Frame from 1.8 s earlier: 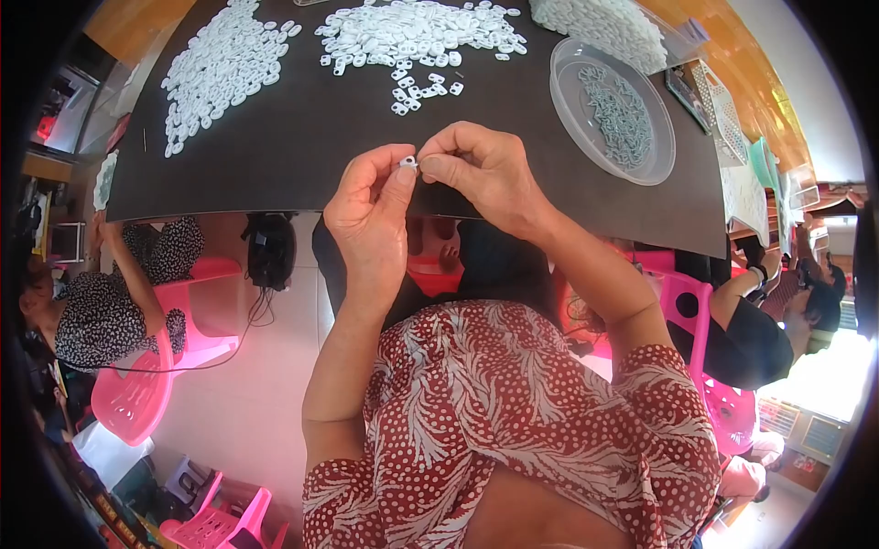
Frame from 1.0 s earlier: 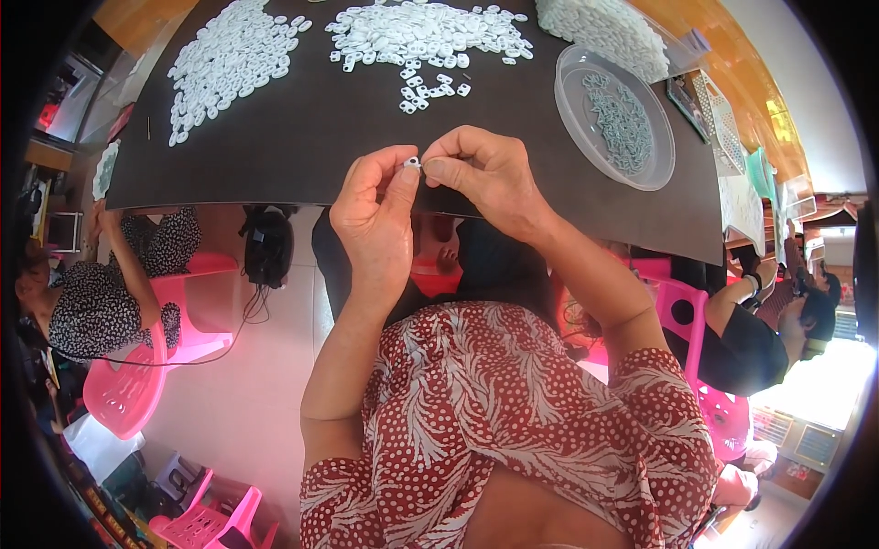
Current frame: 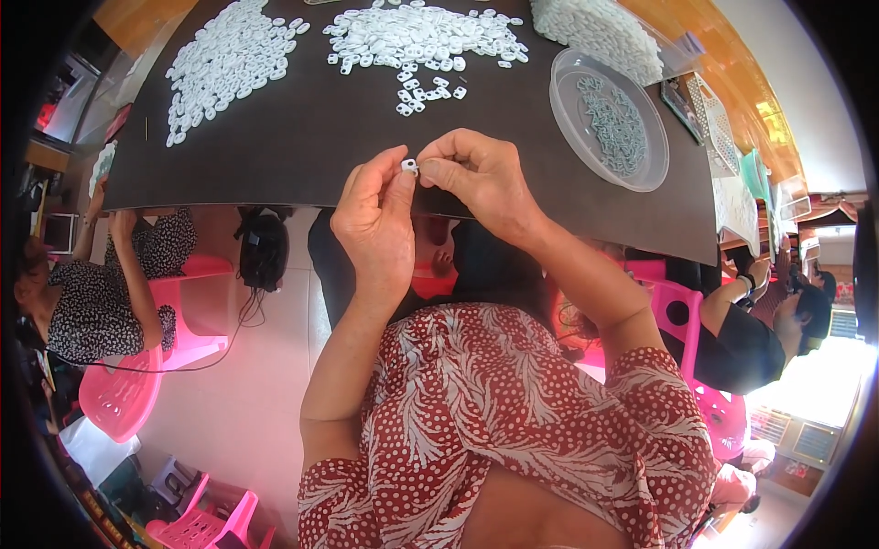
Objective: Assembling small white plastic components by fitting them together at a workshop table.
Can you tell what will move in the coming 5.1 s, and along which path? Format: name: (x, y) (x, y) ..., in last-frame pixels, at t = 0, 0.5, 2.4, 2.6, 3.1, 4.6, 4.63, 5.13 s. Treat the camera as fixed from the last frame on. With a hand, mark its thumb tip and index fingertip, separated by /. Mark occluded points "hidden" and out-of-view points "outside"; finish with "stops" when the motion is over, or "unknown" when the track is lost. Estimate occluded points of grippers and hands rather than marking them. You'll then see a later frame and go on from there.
thin metal pin: hidden hidden (424, 158) (424, 158) (426, 158) (405, 142) (407, 143) (423, 152)
oval white plastic buckle half: hidden hidden hidden hidden (461, 60) (427, 147) (427, 147) (431, 140)
left hand: (405, 172)/(403, 153) (409, 175)/(410, 158) (413, 165)/(412, 148) (415, 165)/(412, 149) (415, 164)/(413, 148) (395, 149)/(398, 140) (396, 149)/(398, 140) (412, 164)/(405, 145)
right hand: (427, 166)/(424, 164) (428, 167)/(424, 170) (480, 65)/(482, 64) (473, 63)/(473, 60) (468, 66)/(472, 60) (438, 151)/(430, 140) (440, 149)/(432, 137) (444, 139)/(435, 130)

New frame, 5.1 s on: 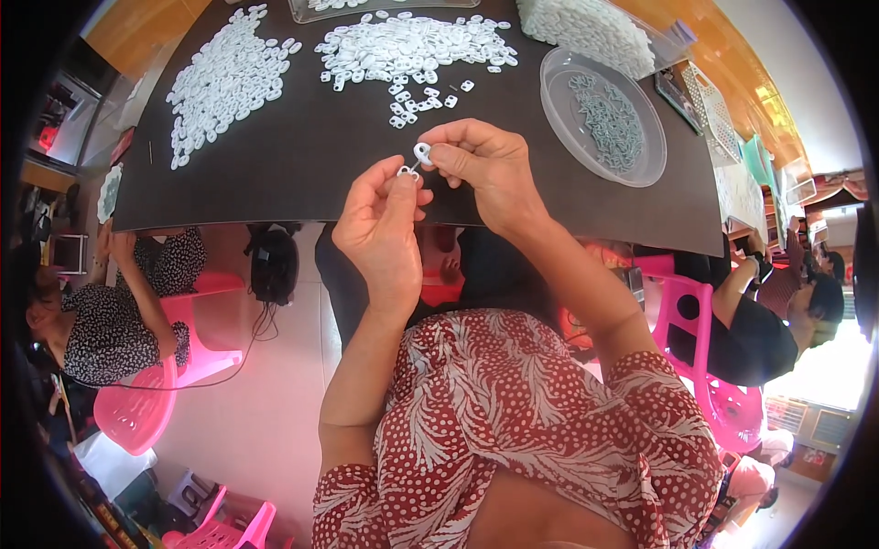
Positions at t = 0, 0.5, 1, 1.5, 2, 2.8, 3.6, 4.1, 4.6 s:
small white plastic buckle half: (408, 173) (410, 176) (417, 180) (420, 182) (424, 189) (417, 201) (423, 207) hidden hidden
oval white plastic buckle half: (423, 152) (416, 163) (416, 169) (419, 172) (419, 180) (412, 193) (422, 203) hidden hidden
left hand: (405, 177)/(398, 159) (408, 178)/(401, 160) (405, 173)/(405, 159) (401, 175)/(402, 160) (405, 190)/(403, 166) (394, 202)/(399, 183) (404, 214)/(412, 199) (428, 153)/(428, 137) (433, 144)/(434, 133)
right hand: (435, 150)/(426, 142) (430, 160)/(421, 152) (429, 177)/(421, 162) (428, 193)/(427, 164) (430, 202)/(431, 171) (417, 212)/(424, 180) (424, 209)/(432, 191) (590, 28)/(592, 21) (496, 62)/(486, 54)

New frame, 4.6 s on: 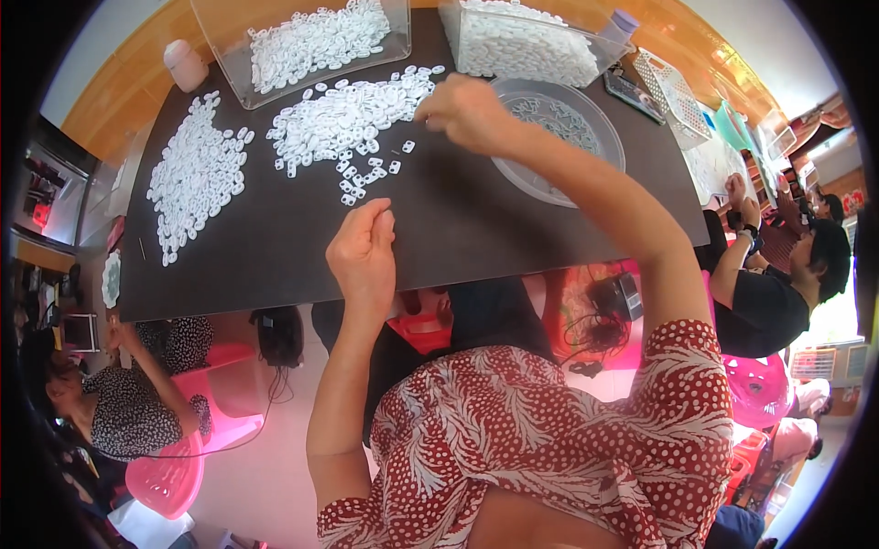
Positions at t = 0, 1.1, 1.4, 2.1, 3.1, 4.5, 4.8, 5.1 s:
small white plastic buckle half: hidden hidden (394, 239) (403, 243) (395, 252) (380, 258) stops
thin metal pin: hidden hidden hidden hidden (404, 249) hidden (381, 253) (380, 249)
left hand: (386, 214)/(385, 202) (407, 232)/(408, 220) (388, 232)/(399, 231) (394, 230)/(405, 233) (393, 253)/(397, 248) (380, 262)/(382, 256) stops
right hand: (434, 114)/(423, 109) (418, 233)/(411, 232) (507, 174)/(501, 166) (543, 175)/(544, 173) (414, 245)/(409, 238) (393, 252)/(395, 251) stops

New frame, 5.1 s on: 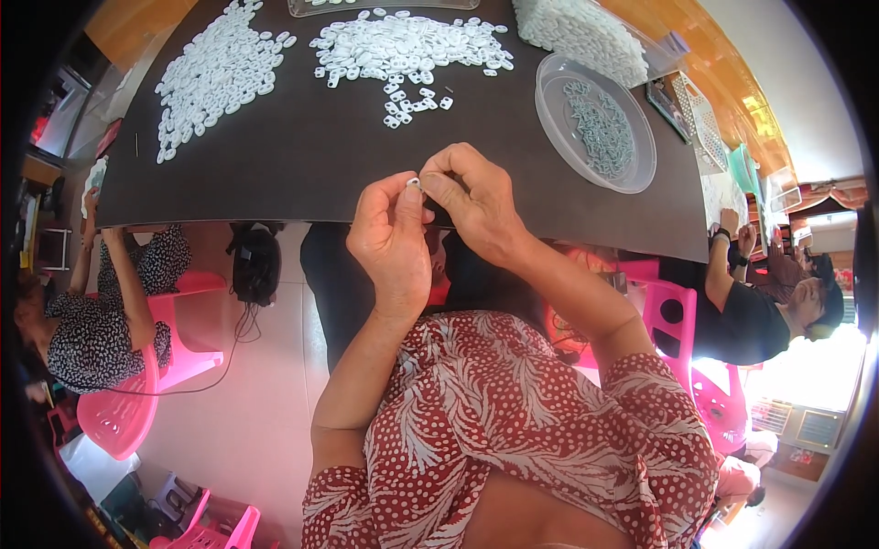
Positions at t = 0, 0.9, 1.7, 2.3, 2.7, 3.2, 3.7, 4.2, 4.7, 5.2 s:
small white plastic buckle half: (413, 183) (406, 171) (406, 169) (408, 179) (409, 177) (415, 185) (416, 189) (411, 190) (414, 194) (417, 205)
oval white plastic buckle half: hidden hidden (429, 130) (420, 158) (413, 166) (416, 175) (415, 179) (410, 179) (410, 183) (411, 191)
left hand: (414, 186)/(416, 180) (405, 173)/(406, 163) (406, 169)/(406, 155) (407, 179)/(407, 167) (412, 179)/(407, 162) (415, 188)/(406, 161) (415, 189)/(407, 160) (397, 182)/(395, 165) (399, 191)/(398, 169) (407, 203)/(402, 174)
right hand: (432, 180)/(435, 181) (435, 78)/(442, 80) (435, 129)/(429, 120) (431, 156)/(419, 151) (426, 167)/(417, 161) (430, 172)/(422, 166) (432, 176)/(426, 173) (426, 200)/(419, 177) (428, 203)/(423, 178) (431, 190)/(421, 185)

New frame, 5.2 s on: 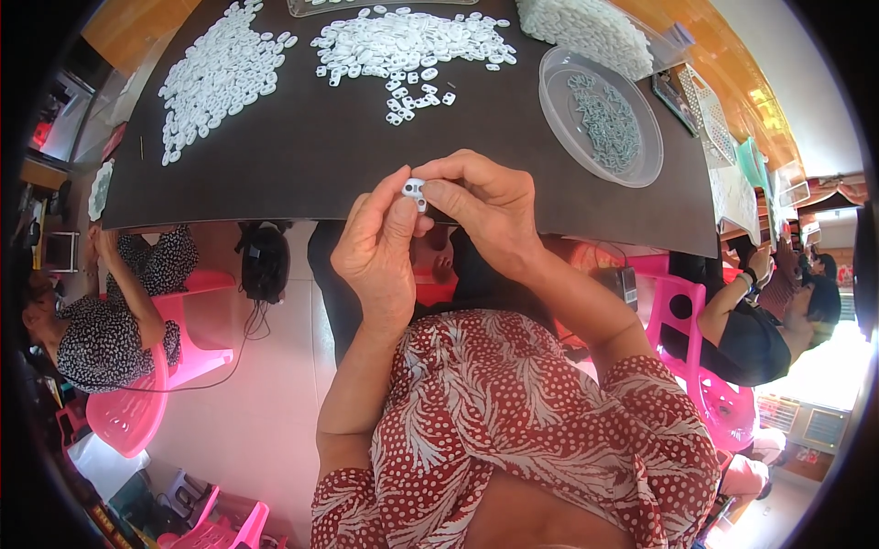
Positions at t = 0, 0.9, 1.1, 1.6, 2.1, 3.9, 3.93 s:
small white plastic buckle half: (419, 202) (415, 205) (420, 205) (414, 208) (442, 188) hidden hidden
oval white plastic buckle half: (413, 188) (415, 196) (415, 196) (411, 202) (441, 183) hidden hidden
thin metal pin: (452, 85) (452, 85) (452, 85) (452, 85) hidden (489, 150) (491, 149)
left hand: (410, 200)/(404, 171) (400, 208)/(399, 186) (400, 209)/(402, 188) (395, 210)/(403, 199) (415, 193)/(422, 174) (466, 146)/(468, 159) (467, 146)/(469, 159)
right hand: (433, 187)/(422, 182) (419, 216)/(421, 186) (418, 214)/(427, 184) (414, 211)/(421, 188) (442, 191)/(454, 176) (485, 159)/(492, 158) (486, 159)/(494, 158)

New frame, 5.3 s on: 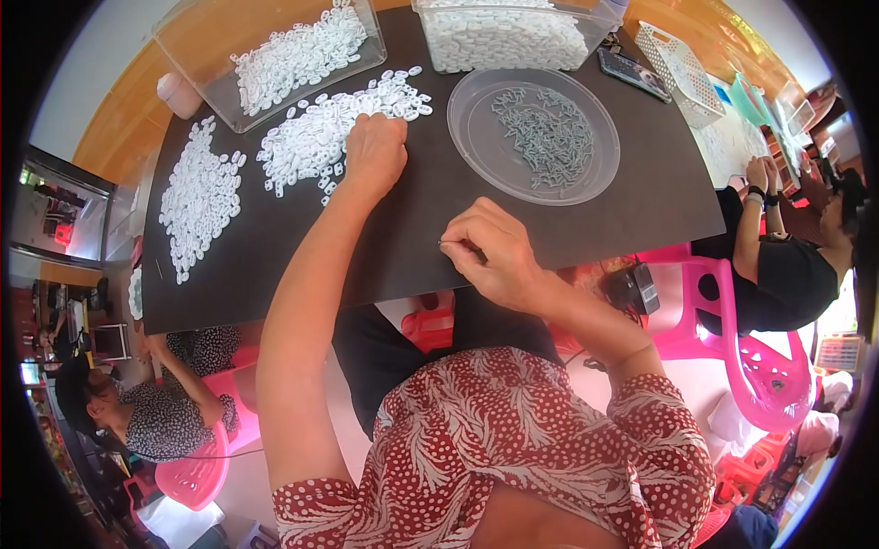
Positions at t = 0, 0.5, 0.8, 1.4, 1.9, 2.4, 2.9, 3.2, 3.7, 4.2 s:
thin metal pin: (441, 244) (428, 230) (393, 241) (363, 271) (360, 278) (354, 279) (349, 272) (346, 267) (342, 260) (338, 264)
small white plastic buckle half: hidden (388, 202) (373, 237) (363, 271) (362, 272) (357, 278) (355, 272) (352, 268) stops
oval white plastic buckle half: (350, 161) (350, 161) (350, 161) (350, 161) (350, 161) (350, 161) (350, 161) (350, 161) (359, 158) (347, 246)
left hand: (393, 143)/(395, 138) (387, 203)/(385, 197) (368, 240)/(368, 233) (359, 269)/(360, 260) (358, 273)/(363, 270) (353, 276)/(360, 272) (349, 271)/(352, 264) unknown
right hand: (452, 245)/(459, 242) (440, 233)/(445, 231) (408, 243)/(411, 239) (381, 266)/(383, 260) (378, 274)/(379, 269) (368, 270)/(374, 273) (366, 256)/(370, 255) (369, 149)/(362, 143) (371, 156)/(372, 151) (357, 243)/(353, 231)

